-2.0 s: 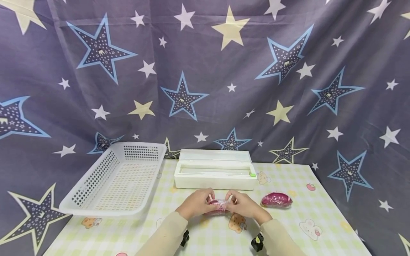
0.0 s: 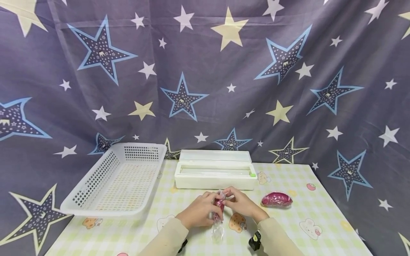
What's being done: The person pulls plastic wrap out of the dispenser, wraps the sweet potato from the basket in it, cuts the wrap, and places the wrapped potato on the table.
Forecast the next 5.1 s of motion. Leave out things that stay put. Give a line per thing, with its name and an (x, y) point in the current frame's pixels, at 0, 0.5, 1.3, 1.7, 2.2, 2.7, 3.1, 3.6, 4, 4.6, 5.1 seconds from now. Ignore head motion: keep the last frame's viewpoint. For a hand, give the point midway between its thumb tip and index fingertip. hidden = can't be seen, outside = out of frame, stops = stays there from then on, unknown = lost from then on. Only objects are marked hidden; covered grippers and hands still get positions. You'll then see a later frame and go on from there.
left hand: (212, 220) (214, 220) (213, 209) (216, 208) (214, 206) (213, 201) (211, 208) (211, 204) (213, 206) (213, 203) (212, 201)
right hand: (217, 196) (218, 197) (215, 215) (216, 210) (214, 195) stops

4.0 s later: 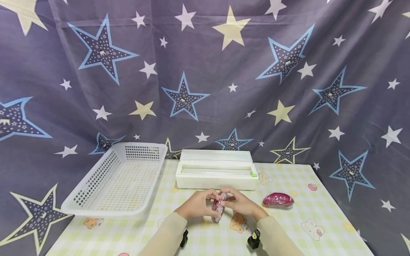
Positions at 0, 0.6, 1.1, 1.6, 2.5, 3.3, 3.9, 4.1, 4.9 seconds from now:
plastic-wrapped purple sweet potato: (219, 206) (219, 206) (218, 206) (218, 205) (218, 204) (218, 204) (223, 202) (225, 201) (230, 195)
left hand: (215, 206) (214, 203) (213, 201) (208, 205) (208, 203) (207, 203) (213, 198) (214, 197) (216, 189)
right hand: (215, 195) (216, 196) (216, 196) (216, 196) (220, 195) (217, 201) (219, 201) (220, 201) (225, 194)

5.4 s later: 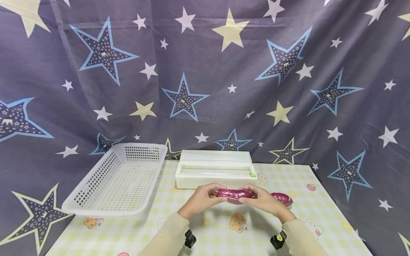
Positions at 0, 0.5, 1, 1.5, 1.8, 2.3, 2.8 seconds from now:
plastic-wrapped purple sweet potato: (234, 195) (247, 199) (265, 204) (279, 207) (282, 208) (282, 210) (284, 211)
left hand: (222, 193) (231, 197) (248, 203) (260, 206) (263, 206) (264, 208) (265, 209)
right hand: (234, 194) (251, 196) (267, 201) (282, 203) (285, 205) stops

